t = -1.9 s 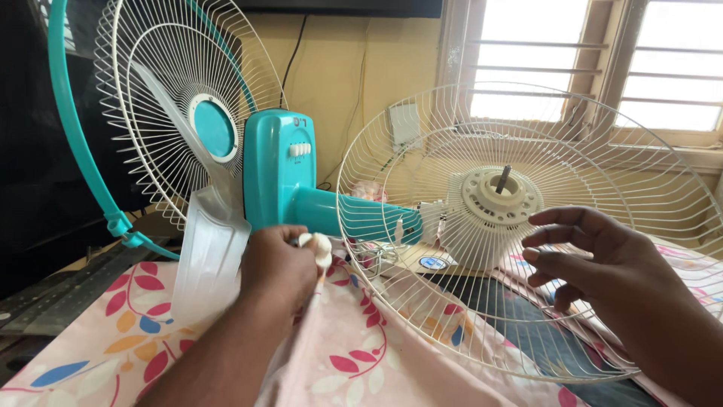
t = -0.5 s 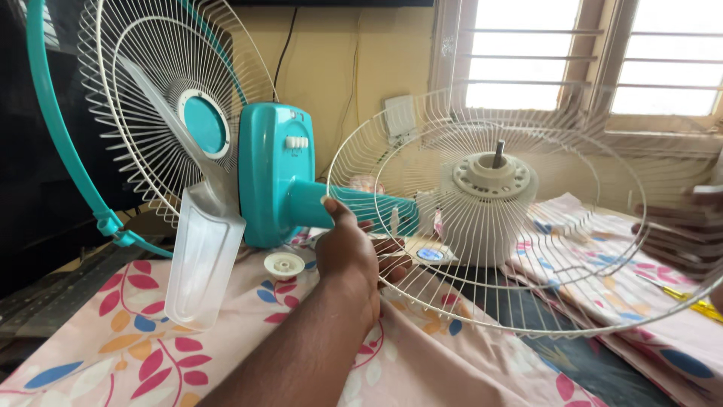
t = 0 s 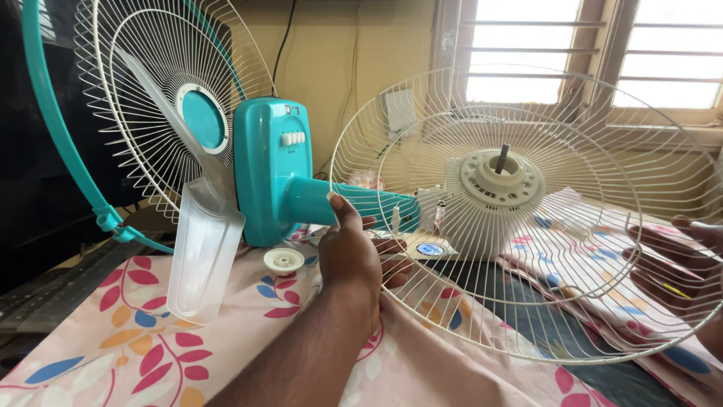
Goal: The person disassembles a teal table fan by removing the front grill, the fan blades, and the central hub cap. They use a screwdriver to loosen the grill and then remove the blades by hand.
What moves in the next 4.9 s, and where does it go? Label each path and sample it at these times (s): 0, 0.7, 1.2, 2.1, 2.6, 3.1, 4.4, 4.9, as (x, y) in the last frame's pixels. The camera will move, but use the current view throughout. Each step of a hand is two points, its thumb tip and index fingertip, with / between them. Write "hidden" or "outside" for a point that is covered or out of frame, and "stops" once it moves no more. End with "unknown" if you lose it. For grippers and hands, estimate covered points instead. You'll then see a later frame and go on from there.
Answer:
left hand: (334, 195)/(377, 221) (350, 200)/(378, 228) (343, 197)/(375, 229) (358, 187)/(351, 210) (361, 182)/(348, 204) (360, 189)/(343, 208) (363, 184)/(345, 203) (358, 186)/(343, 201)
right hand: (672, 249)/(659, 261) (672, 244)/(657, 261) (671, 243)/(652, 263) (525, 194)/(537, 171) (504, 207)/(524, 161) (490, 198)/(500, 167) (512, 156)/(510, 156) (533, 175)/(543, 174)

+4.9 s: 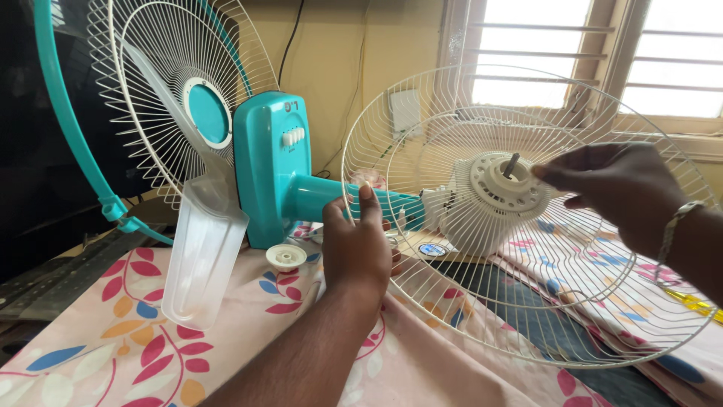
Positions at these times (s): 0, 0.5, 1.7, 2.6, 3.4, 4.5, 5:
left hand: (366, 186)/(349, 201) (379, 196)/(384, 219) (350, 193)/(379, 205) (344, 193)/(377, 210) (347, 188)/(372, 204) (398, 180)/(339, 147) (366, 192)/(368, 214)
right hand: (540, 179)/(550, 178) (493, 203)/(543, 138) (508, 200)/(560, 148) (506, 215)/(537, 150) (643, 268)/(689, 224) (640, 234)/(669, 193) unknown

